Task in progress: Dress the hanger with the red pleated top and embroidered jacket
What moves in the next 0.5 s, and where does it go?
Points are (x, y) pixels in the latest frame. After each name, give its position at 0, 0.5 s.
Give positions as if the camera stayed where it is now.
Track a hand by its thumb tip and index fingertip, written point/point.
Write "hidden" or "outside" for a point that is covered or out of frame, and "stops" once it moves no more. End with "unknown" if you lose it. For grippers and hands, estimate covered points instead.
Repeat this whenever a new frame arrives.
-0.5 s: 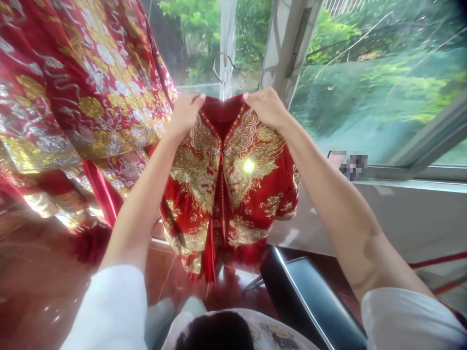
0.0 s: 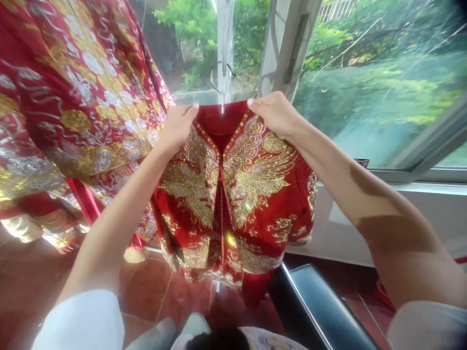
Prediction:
left hand: (197, 102)/(193, 123) (183, 154)/(166, 144)
right hand: (246, 99)/(262, 117) (260, 143)/(267, 126)

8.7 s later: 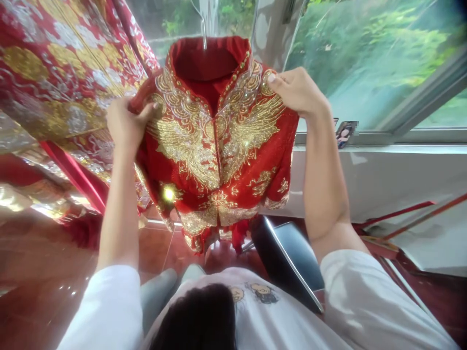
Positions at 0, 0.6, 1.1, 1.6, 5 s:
red jacket with gold embroidery: (217, 151) (212, 148) (211, 143) (218, 146) hidden
left hand: (156, 105)/(145, 111) (184, 94)/(165, 82) (187, 101)/(165, 90) (189, 106)/(166, 91) (146, 147)/(131, 137)
right hand: (264, 79)/(286, 91) (220, 123)/(227, 107) (217, 143)/(225, 139) (225, 218)/(234, 222) unknown

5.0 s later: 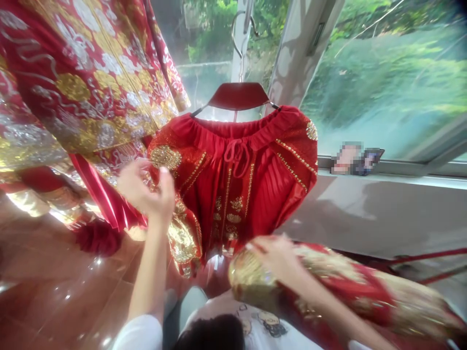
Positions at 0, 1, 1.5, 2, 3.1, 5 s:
red pleated top: (233, 180) (238, 182) (239, 183) (243, 188) (244, 189) (241, 186)
left hand: (173, 168)/(160, 158) (207, 173)/(205, 172) (192, 217)/(195, 214) (220, 211)/(216, 215) (216, 193)/(224, 180) (205, 184)/(212, 188)

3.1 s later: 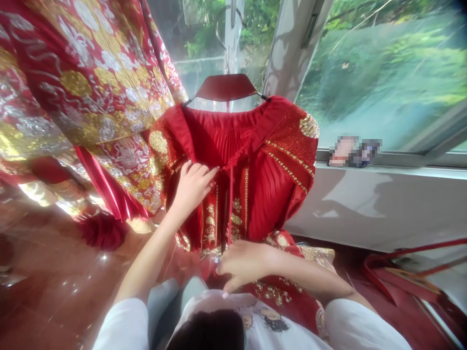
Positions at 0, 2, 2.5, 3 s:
left hand: (210, 181)/(217, 169) (198, 171)/(204, 175) (203, 180)/(209, 180) (192, 133)/(165, 108)
right hand: (221, 290)/(229, 281) (224, 218)/(229, 224) unknown

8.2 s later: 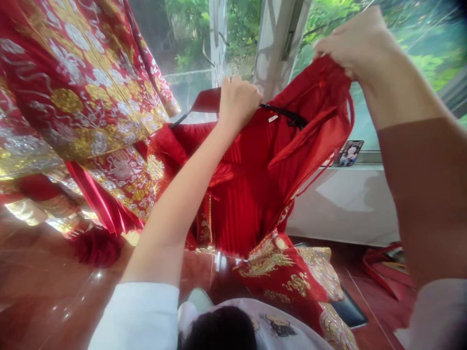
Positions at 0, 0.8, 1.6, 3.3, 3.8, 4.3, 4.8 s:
red pleated top: (244, 175) (221, 188) (224, 179) (227, 184) (221, 184) stops
hanger with metal hook: (213, 101) (215, 98) (211, 98) (219, 97) (207, 99) (202, 99) (201, 98)
left hand: (262, 94)/(264, 100) (187, 116)/(178, 107) (167, 146)/(159, 150) (168, 123)/(170, 135) (247, 106)/(248, 97) (250, 96)/(249, 102) (254, 101)/(255, 99)
right hand: (317, 48)/(334, 44) (222, 96)/(230, 100) (213, 87)/(220, 94) (245, 101)/(254, 99) (268, 99)/(263, 112) unknown

